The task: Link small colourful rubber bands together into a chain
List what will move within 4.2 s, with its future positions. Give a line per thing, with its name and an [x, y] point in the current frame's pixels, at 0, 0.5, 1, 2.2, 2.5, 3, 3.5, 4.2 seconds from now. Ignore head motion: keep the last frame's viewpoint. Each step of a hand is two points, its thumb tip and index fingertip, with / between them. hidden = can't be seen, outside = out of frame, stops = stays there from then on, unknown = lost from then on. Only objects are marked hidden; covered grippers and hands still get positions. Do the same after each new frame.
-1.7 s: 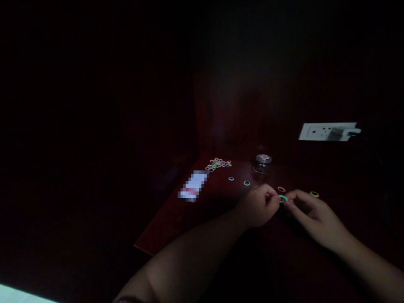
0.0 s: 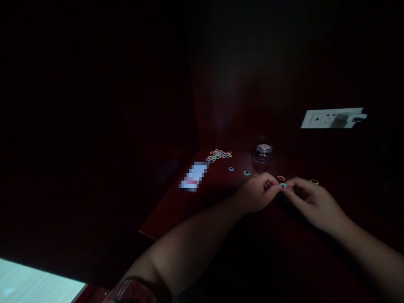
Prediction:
left hand: [280, 187]/[278, 188] [278, 187]/[275, 188] [272, 183]/[273, 186] [275, 186]/[272, 191] [274, 186]/[272, 189] [278, 188]/[276, 186] stops
right hand: [281, 190]/[283, 194] [282, 189]/[283, 194] [283, 187]/[286, 193] [282, 189]/[277, 184] [281, 189]/[276, 186] [282, 188]/[278, 187] stops

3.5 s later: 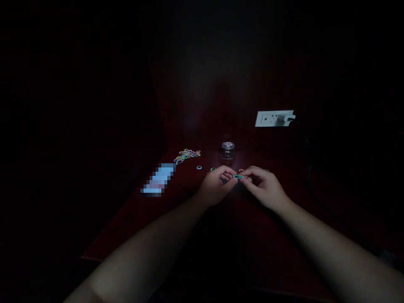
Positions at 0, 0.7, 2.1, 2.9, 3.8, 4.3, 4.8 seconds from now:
left hand: [237, 179]/[236, 176] [237, 180]/[235, 181] [237, 179]/[235, 181] [235, 181]/[234, 184] [238, 184]/[234, 187] [237, 182]/[234, 184] [236, 181]/[235, 183]

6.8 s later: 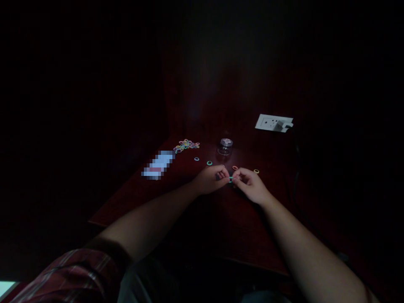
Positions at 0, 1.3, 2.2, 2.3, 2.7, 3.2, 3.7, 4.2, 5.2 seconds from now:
left hand: [230, 180]/[229, 180] [229, 180]/[227, 179] [229, 179]/[227, 180] [229, 179]/[227, 179] [227, 183]/[223, 183] [228, 181]/[224, 182] [227, 182]/[222, 182] [222, 177]/[220, 178] [225, 180]/[224, 181]

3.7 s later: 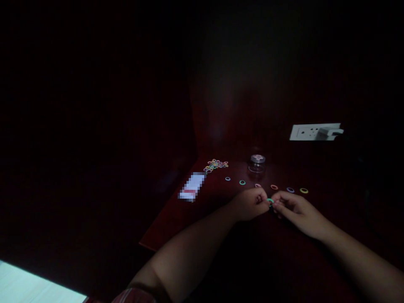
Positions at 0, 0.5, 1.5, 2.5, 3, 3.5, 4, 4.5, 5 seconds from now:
green rubber band: [270, 202] [272, 196] [269, 200] [267, 202] [240, 175] [242, 179] [244, 181] hidden hidden
left hand: [271, 205]/[264, 205] [263, 199]/[261, 200] [267, 202]/[266, 203] [265, 200]/[262, 201] [240, 176]/[238, 178] [241, 178]/[239, 180] [240, 181]/[240, 182] [250, 188]/[249, 181] [255, 193]/[249, 182]
right hand: [272, 205]/[272, 207] [278, 195]/[281, 202] [271, 201]/[274, 206] [270, 207]/[274, 210] [271, 212]/[273, 215] stops

